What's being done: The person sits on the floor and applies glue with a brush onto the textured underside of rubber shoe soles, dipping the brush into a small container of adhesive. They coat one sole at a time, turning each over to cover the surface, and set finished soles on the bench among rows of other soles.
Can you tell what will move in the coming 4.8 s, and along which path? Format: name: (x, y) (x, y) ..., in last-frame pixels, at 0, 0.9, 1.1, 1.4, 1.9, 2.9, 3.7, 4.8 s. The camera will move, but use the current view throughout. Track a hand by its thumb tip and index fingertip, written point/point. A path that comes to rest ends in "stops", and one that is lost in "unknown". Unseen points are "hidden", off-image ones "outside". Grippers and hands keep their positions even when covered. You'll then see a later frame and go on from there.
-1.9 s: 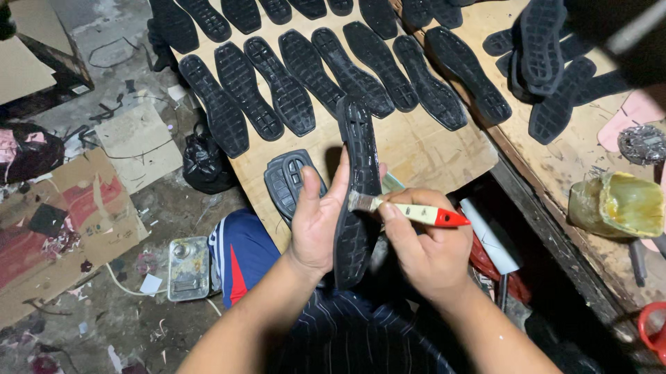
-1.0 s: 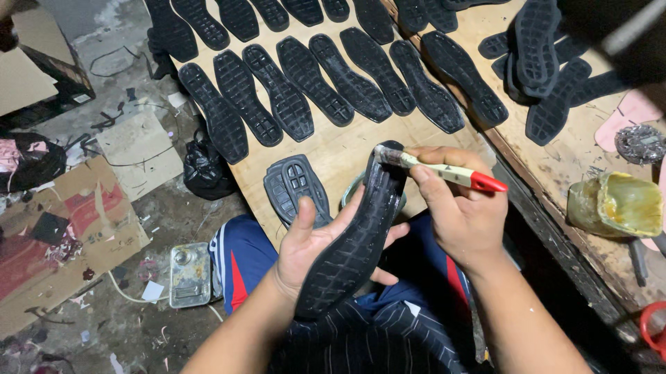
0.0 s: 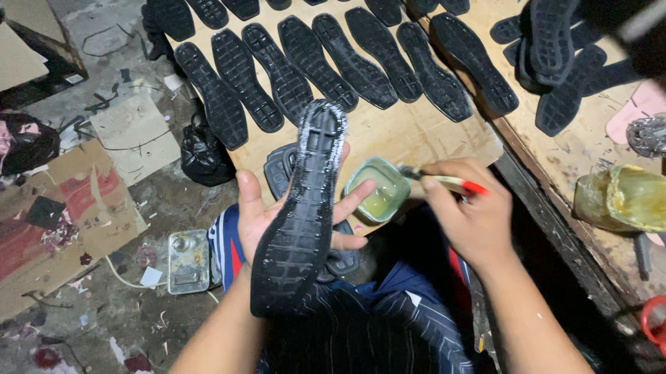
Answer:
cream brush with red handle tip: (443, 181) (442, 191) (420, 195) (418, 199) (463, 180) (370, 279) (386, 195) (479, 160)
black rubber shoe sole: (308, 208) (342, 231) (348, 232) (344, 241) (340, 243) (346, 205) (323, 203) (346, 235)
left hand: (237, 172)/(328, 145) (303, 188)/(349, 161) (312, 185)/(356, 164) (308, 195)/(361, 173) (300, 197)/(357, 174) (285, 170)/(356, 154) (249, 177)/(333, 157) (289, 208)/(364, 197)
right hand: (425, 191)/(427, 178) (438, 195)/(437, 181) (406, 202)/(407, 188) (406, 204)/(407, 191) (440, 179)/(445, 169) (365, 272)/(364, 261) (381, 199)/(382, 188) (445, 165)/(451, 153)

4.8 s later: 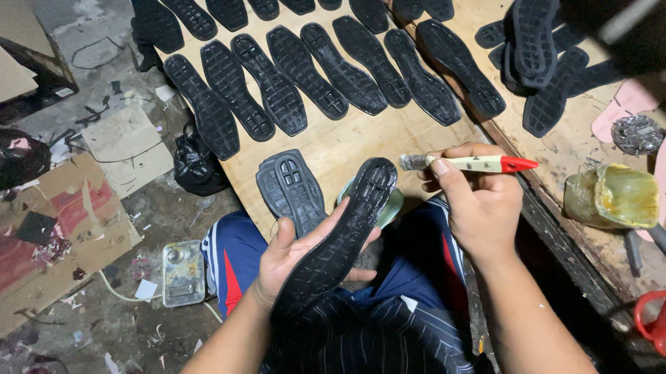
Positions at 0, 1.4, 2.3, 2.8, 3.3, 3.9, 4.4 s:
cream brush with red handle tip: (467, 163) (385, 285) (363, 315) (372, 266) (363, 315) (440, 259) (438, 179)
black rubber shoe sole: (339, 242) (340, 176) (351, 191) (354, 210) (334, 209) (327, 236) (339, 257)
left hand: (280, 217)/(356, 203) (271, 154)/(339, 129) (284, 164)/(355, 143) (283, 187)/(363, 170) (263, 185)/(336, 159) (245, 210)/(334, 184) (269, 226)/(350, 214)
right hand: (434, 169)/(439, 157) (368, 287)/(362, 272) (343, 301)/(338, 282) (359, 254)/(360, 238) (352, 310)/(347, 290) (412, 271)/(414, 247) (418, 184)/(423, 168)

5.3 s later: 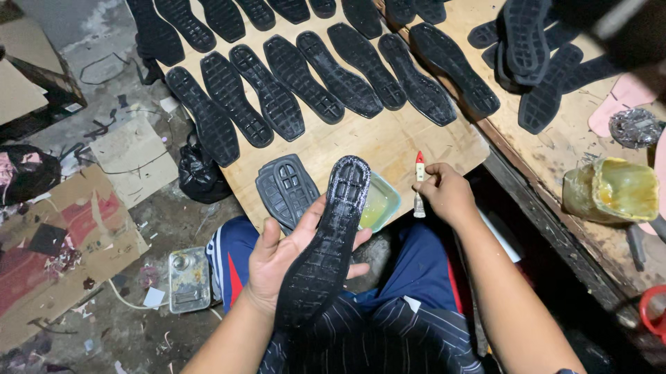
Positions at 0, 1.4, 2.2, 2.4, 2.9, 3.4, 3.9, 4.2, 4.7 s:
black rubber shoe sole: (328, 243) outside outside outside outside outside outside outside outside
left hand: (266, 220)/(335, 195) (352, 187)/(378, 184) (373, 191)/(385, 182) (377, 182)/(397, 183) (374, 186)/(388, 181) (355, 177)/(389, 180) (346, 178)/(380, 178) (344, 182)/(373, 187) (343, 188)/(377, 198)
right hand: (416, 184)/(428, 171) outside outside outside outside outside outside outside outside

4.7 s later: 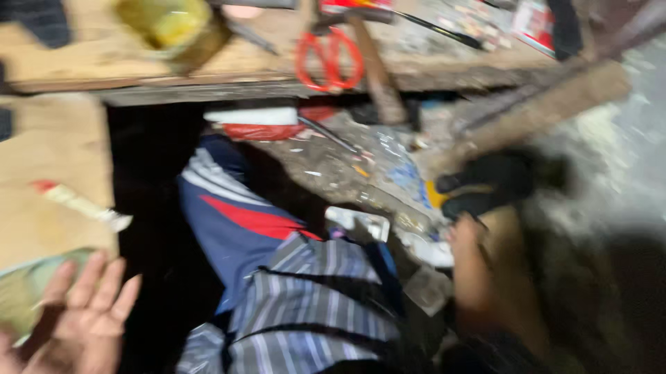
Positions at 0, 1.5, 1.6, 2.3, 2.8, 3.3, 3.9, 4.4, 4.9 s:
cream brush with red handle tip: (81, 205) (81, 205) (81, 205) (90, 160) (76, 251) (70, 257) (54, 224) (28, 311) (6, 290)
black rubber shoe sole: hidden (61, 363) outside outside outside outside outside outside outside
left hand: (7, 316)/(67, 265) outside/(85, 361) outside outside outside/(53, 335) outside/(28, 358) outside outside outside
right hand: (461, 207)/(464, 205) outside/(141, 354) outside (86, 178)/(90, 157) (74, 268)/(79, 250) (62, 272)/(62, 260) (45, 232)/(33, 228) (18, 333)/(3, 323) outside

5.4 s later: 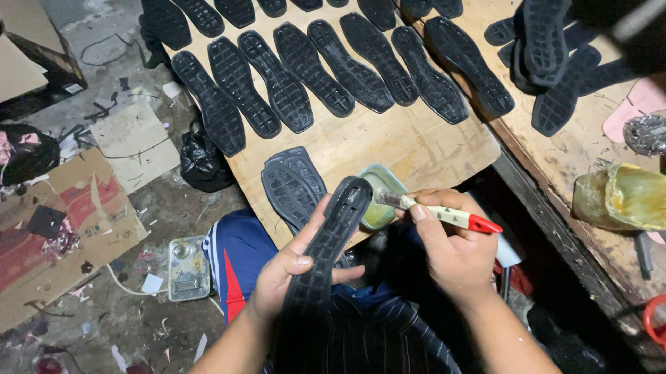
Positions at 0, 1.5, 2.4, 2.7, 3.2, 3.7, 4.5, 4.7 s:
cream brush with red handle tip: (437, 212) (415, 253) (436, 217) (442, 210) (392, 282) (403, 278) (438, 250) (410, 199)
black rubber shoe sole: (324, 252) (326, 253) (333, 259) (324, 268) (326, 235) (324, 231) (314, 215) (305, 220)
left hand: (309, 263)/(335, 200) (306, 254)/(338, 204) (312, 261)/(350, 210) (305, 236)/(349, 209) (287, 232)/(338, 190) (288, 222)/(338, 180) (274, 212)/(319, 158) (265, 217)/(306, 161)
right hand: (416, 211)/(419, 201) (392, 257)/(393, 243) (409, 224)/(414, 211) (414, 218)/(416, 205) (380, 281)/(382, 272) (384, 278)/(384, 265) (413, 254)/(417, 239) (405, 208)/(408, 195)

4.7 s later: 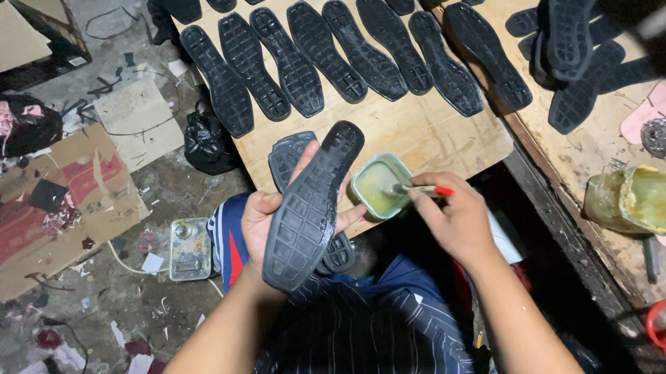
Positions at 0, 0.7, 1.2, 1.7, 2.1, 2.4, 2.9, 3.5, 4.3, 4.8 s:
cream brush with red handle tip: (420, 190) (429, 230) (430, 249) (404, 287) (405, 270) (398, 270) (414, 284) (407, 279) (486, 206) (399, 190)
black rubber shoe sole: (313, 205) (316, 189) (350, 185) (352, 171) (372, 191) (369, 190) (359, 178) (374, 198) (338, 208) (299, 198)
left hand: (274, 200)/(317, 145) (281, 191)/(325, 145) (316, 192)/(356, 130) (315, 178)/(347, 112) (339, 184)/(377, 130) (338, 181)/(372, 129) (322, 169)/(357, 116) (336, 172)/(376, 136) (252, 201)/(339, 157) (193, 208)/(297, 155)
right hand: (414, 198)/(418, 186) (431, 231)/(422, 221) (412, 259)/(413, 245) (391, 295)/(392, 279) (391, 280)/(393, 262) (387, 281)/(385, 263) (398, 294)/(399, 280) (388, 289)/(388, 278) (462, 204)/(464, 187) (392, 190)/(398, 183)

